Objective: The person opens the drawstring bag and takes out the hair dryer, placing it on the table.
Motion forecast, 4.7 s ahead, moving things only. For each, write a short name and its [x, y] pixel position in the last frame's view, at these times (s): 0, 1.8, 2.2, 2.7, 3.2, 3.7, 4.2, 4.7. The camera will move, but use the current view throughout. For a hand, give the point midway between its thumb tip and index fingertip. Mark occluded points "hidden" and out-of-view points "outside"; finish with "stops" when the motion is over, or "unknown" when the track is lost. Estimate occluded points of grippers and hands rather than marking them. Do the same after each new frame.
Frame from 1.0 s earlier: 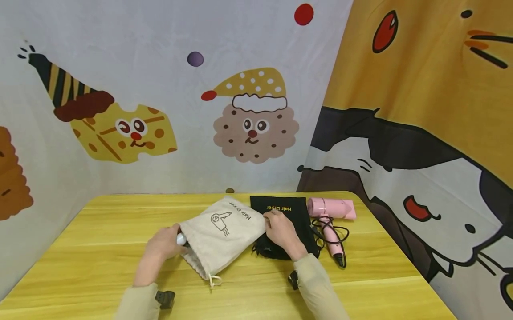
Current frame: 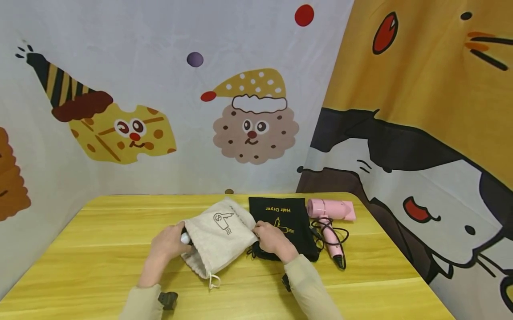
white hair dryer with black cord: [185, 238] [168, 243] [170, 238] [175, 236] [177, 237] [176, 244] [173, 250] [173, 250]
left hand: [188, 239] [165, 244] [167, 241] [171, 237] [170, 241] [163, 257] [159, 265] [159, 264]
right hand: [256, 238] [254, 237] [249, 231] [241, 227] stops

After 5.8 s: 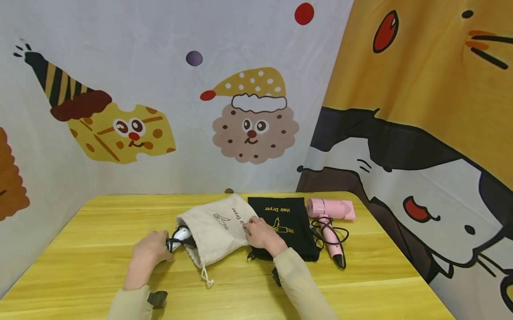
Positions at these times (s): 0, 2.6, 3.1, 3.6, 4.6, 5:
beige drawstring bag: [219, 230] [216, 234] [222, 236] [228, 240] stops
white hair dryer with black cord: [180, 236] [169, 243] hidden hidden [177, 246] [177, 246]
left hand: [169, 252] [152, 263] unknown

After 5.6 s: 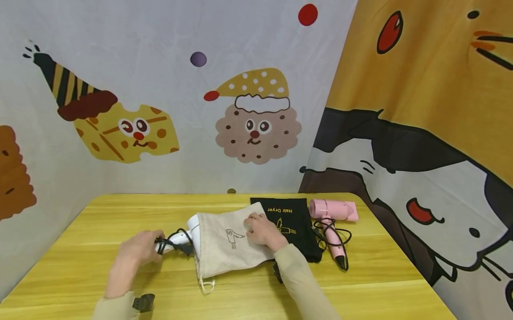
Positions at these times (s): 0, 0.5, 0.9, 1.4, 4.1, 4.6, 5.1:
white hair dryer with black cord: [181, 239] [183, 233] [182, 234] [180, 237] [170, 238] [160, 237] [149, 232]
right hand: [247, 228] [248, 229] [247, 230] [247, 229] [245, 239] stops

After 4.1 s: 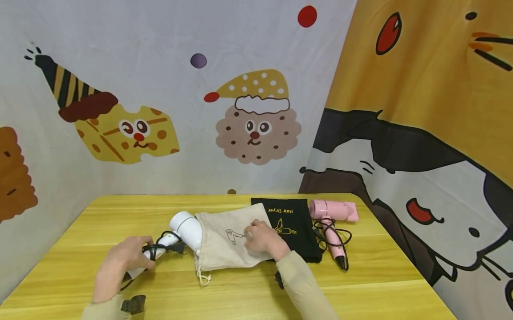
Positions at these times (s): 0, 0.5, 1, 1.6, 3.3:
white hair dryer with black cord: [171, 238] [160, 238] [149, 233] [137, 228] [135, 228]
right hand: [245, 240] [245, 241] [245, 241] [246, 241] [282, 234]

